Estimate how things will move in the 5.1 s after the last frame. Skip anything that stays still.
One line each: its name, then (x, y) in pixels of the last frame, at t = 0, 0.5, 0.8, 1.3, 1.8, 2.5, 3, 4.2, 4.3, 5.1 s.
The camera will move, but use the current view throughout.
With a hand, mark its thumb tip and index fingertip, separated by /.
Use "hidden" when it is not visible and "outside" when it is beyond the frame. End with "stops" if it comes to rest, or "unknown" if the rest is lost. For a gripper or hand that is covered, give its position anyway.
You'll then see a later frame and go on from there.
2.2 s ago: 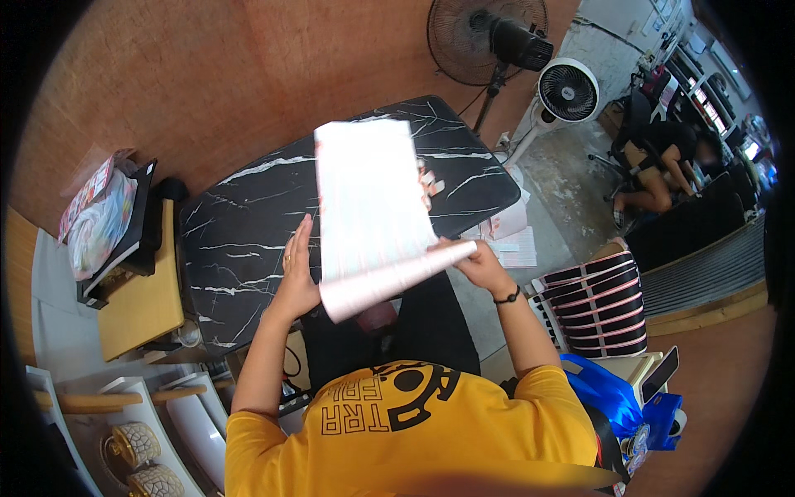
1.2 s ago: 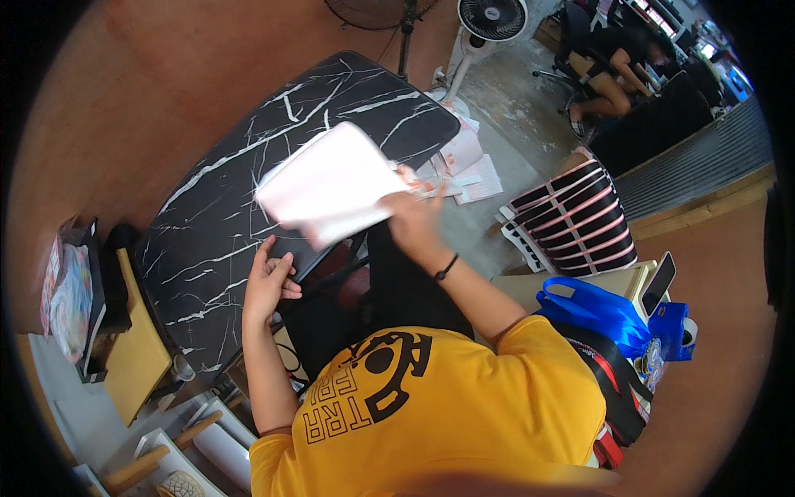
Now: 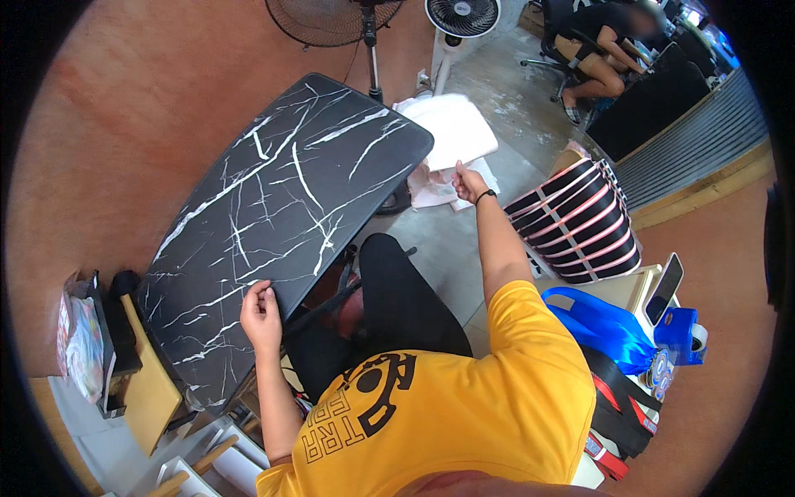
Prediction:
white and pink paper sheet: (455, 130) (422, 182) stops
long paper sheet with black ribbons: (576, 224) (576, 224) (576, 224) (576, 224) (592, 213) (582, 215) (573, 227) (252, 297) (251, 299) (231, 329)
strip of tape with red marks: hidden hidden hidden hidden hidden hidden hidden (221, 377) (224, 380) (223, 403)
strip of tape with red marks: hidden hidden hidden hidden hidden hidden hidden (255, 303) (255, 305) (240, 328)
left hand: (269, 290)/(267, 282) (272, 289)/(273, 282) (272, 292)/(273, 284) (274, 290)/(274, 283) (276, 290)/(277, 283) (277, 290)/(278, 283) (336, 289)/(315, 257) (197, 370)/(197, 366) (201, 377)/(200, 373) (200, 393)/(198, 390)
right hand: (456, 164)/(453, 179) (440, 293)/(444, 295) (439, 293)/(441, 297) (469, 244)/(468, 245) (523, 205)/(526, 202) (517, 245)/(515, 239) (503, 231)/(495, 218) (249, 173)/(274, 163) (238, 184)/(259, 173) (191, 382)/(190, 371)

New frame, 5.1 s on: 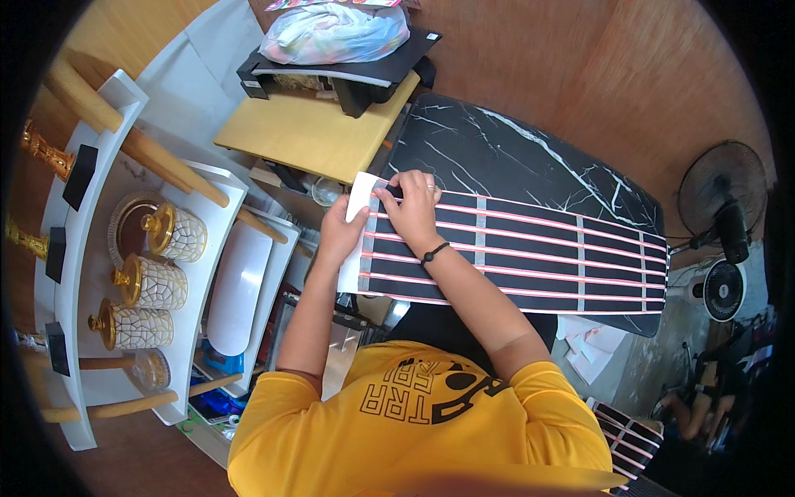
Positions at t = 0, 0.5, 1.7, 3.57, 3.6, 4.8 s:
long paper sheet with black ribbons: (522, 256) (521, 256) (521, 256) (542, 255) stops
strip of tape with red marks: (369, 239) (367, 242) (367, 240) (420, 174) (417, 174) (399, 197)
strip of tape with red marks: (481, 242) (480, 244) (479, 243) (480, 262) (480, 262) (487, 258)
left hand: (367, 205)/(364, 199) (380, 180)/(377, 178) (374, 180)/(371, 178) (380, 227)/(393, 188) (377, 223)/(388, 188) (394, 200)/(398, 203)
right hand: (379, 192)/(392, 188) (381, 195)/(390, 193) (378, 198)/(387, 197) (480, 138)/(480, 139) (474, 136)/(476, 136) (406, 203)/(404, 200)

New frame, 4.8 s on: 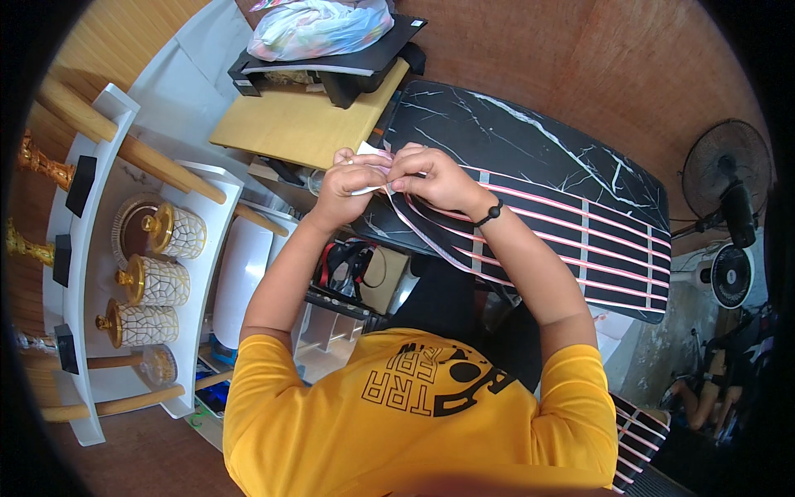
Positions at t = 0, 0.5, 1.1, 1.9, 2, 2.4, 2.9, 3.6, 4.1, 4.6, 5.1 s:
long paper sheet with black ribbons: (534, 234) (535, 235) (533, 241) (532, 221) (531, 223) (522, 233) (514, 229) (514, 232) stops
strip of tape with red marks: (386, 184) (382, 181) (384, 184) (372, 194) (370, 195) (365, 199) (366, 167) (354, 213) (379, 174) (351, 219) (354, 214)
strip of tape with red marks: (478, 242) (477, 243) (484, 199) (489, 187) (487, 196) (476, 215) (466, 195) (466, 205) stops
left hand: (382, 187)/(386, 190) (386, 193)/(383, 187) (383, 190)/(378, 186) (329, 197)/(339, 169) (333, 165)/(343, 154) (376, 160)/(371, 138) (366, 179)/(362, 138) (376, 158)/(370, 161) (382, 179)/(383, 184) (367, 165)/(362, 159) (369, 167)/(367, 157)
right hand: (393, 190)/(391, 187) (390, 186)/(390, 187) (385, 182)/(384, 185) (394, 178)/(391, 175) (387, 184)/(382, 180) (381, 225)/(368, 208) (396, 152)/(396, 140) (388, 159)/(392, 157) (391, 163)/(397, 162) (382, 170)/(382, 163) (380, 175)/(384, 175)

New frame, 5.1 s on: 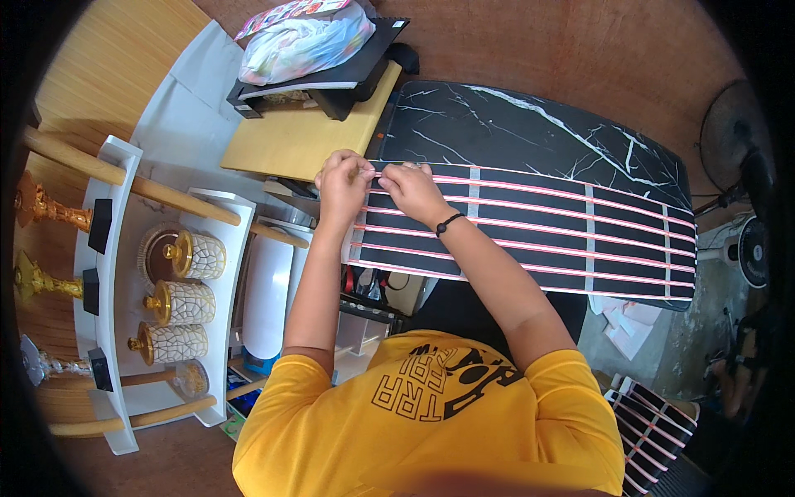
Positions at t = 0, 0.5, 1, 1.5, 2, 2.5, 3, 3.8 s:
long paper sheet with black ribbons: (527, 231) (527, 229) (529, 232) (529, 229) (529, 228) (531, 232) (533, 226) (493, 232)
strip of tape with red marks: (360, 224) (356, 214) (343, 228) (344, 260) (343, 235) (321, 263) (197, 333) hidden
left hand: (370, 176)/(367, 167) (344, 211)/(338, 208) (319, 232)/(315, 233) (330, 263)/(325, 261) (314, 246)/(311, 244) (283, 281)/(279, 280) (164, 359)/(161, 358) (328, 389)/(326, 397)
right hand: (383, 182)/(387, 182) (383, 186)/(386, 180) (383, 182)/(386, 181) (380, 199)/(383, 197) (373, 223)/(376, 221) (374, 214)/(372, 212) (378, 231)/(384, 231) (396, 211)/(397, 210)

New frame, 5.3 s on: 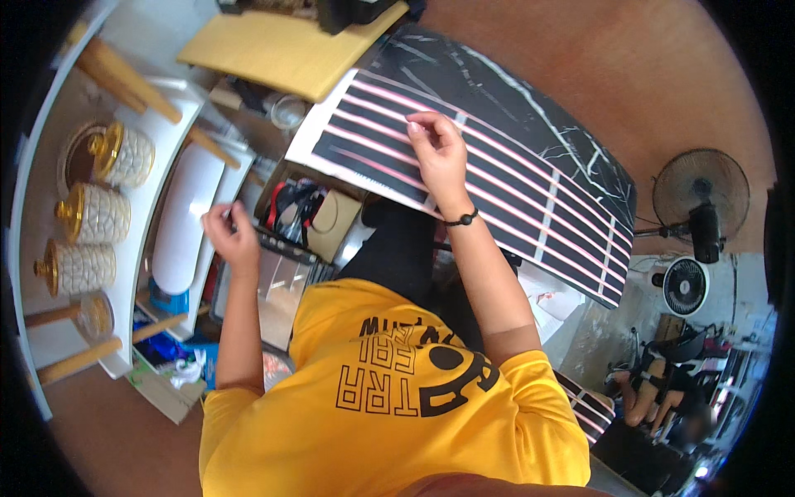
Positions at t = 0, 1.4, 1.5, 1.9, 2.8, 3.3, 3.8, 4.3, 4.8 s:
long paper sheet with black ribbons: (499, 189) (502, 197) (503, 197) (502, 195) (513, 196) (514, 196) (512, 198) (517, 199) (522, 201)
strip of tape with red marks: (460, 121) (441, 166) (442, 167) (443, 166) (450, 176) (455, 170) (447, 171) (448, 177) (455, 172)
left hand: (239, 210)/(233, 209) (459, 119)/(454, 118) (459, 118)/(455, 118) (459, 119)/(453, 118) (444, 150)/(440, 129) (453, 143)/(446, 127) (459, 135)/(449, 131) (463, 143)/(456, 139) (450, 130)/(449, 88)
right hand: (412, 128)/(413, 125) (458, 123)/(466, 124) (458, 124)/(466, 125) (458, 127)/(465, 127) (467, 133)/(469, 130) (474, 132)/(474, 123) (471, 131)/(473, 125) (478, 117)/(478, 113) (467, 143)/(469, 136)

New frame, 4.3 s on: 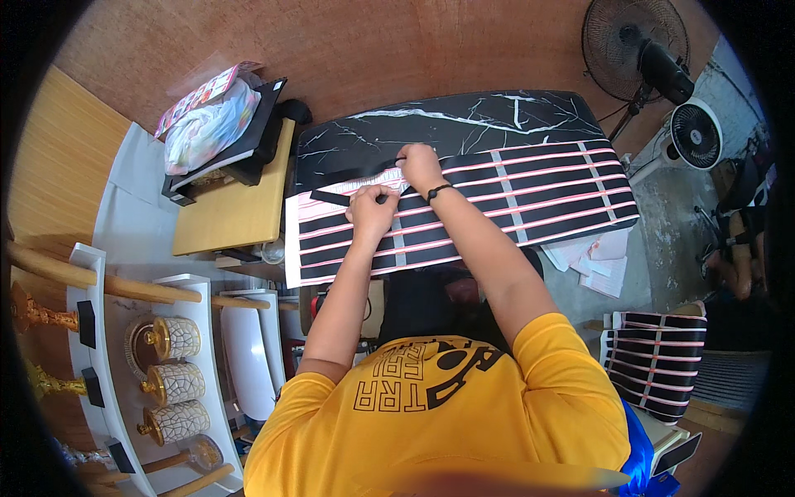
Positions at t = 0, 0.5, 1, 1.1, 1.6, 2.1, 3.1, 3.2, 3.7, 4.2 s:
strip of tape with red marks: (397, 230) (395, 225) (395, 230) (398, 233) (397, 229) (388, 233) (382, 272) (382, 271) (387, 305) (363, 359)
left hand: (397, 193)/(392, 193) (379, 193)/(353, 164) (388, 212)/(383, 212) (387, 228)/(383, 227) (393, 243)/(385, 245) (379, 253)/(369, 256) (368, 303)/(355, 309) (367, 302)/(354, 308) (370, 357)/(357, 361) (349, 367)/(341, 365)
right hand: (399, 161)/(397, 158) (402, 190)/(399, 183) (398, 184)/(400, 181) (399, 182)/(400, 179) (402, 197)/(406, 194) (409, 211)/(411, 207) (412, 226)/(414, 218) (413, 236)/(415, 226) stops

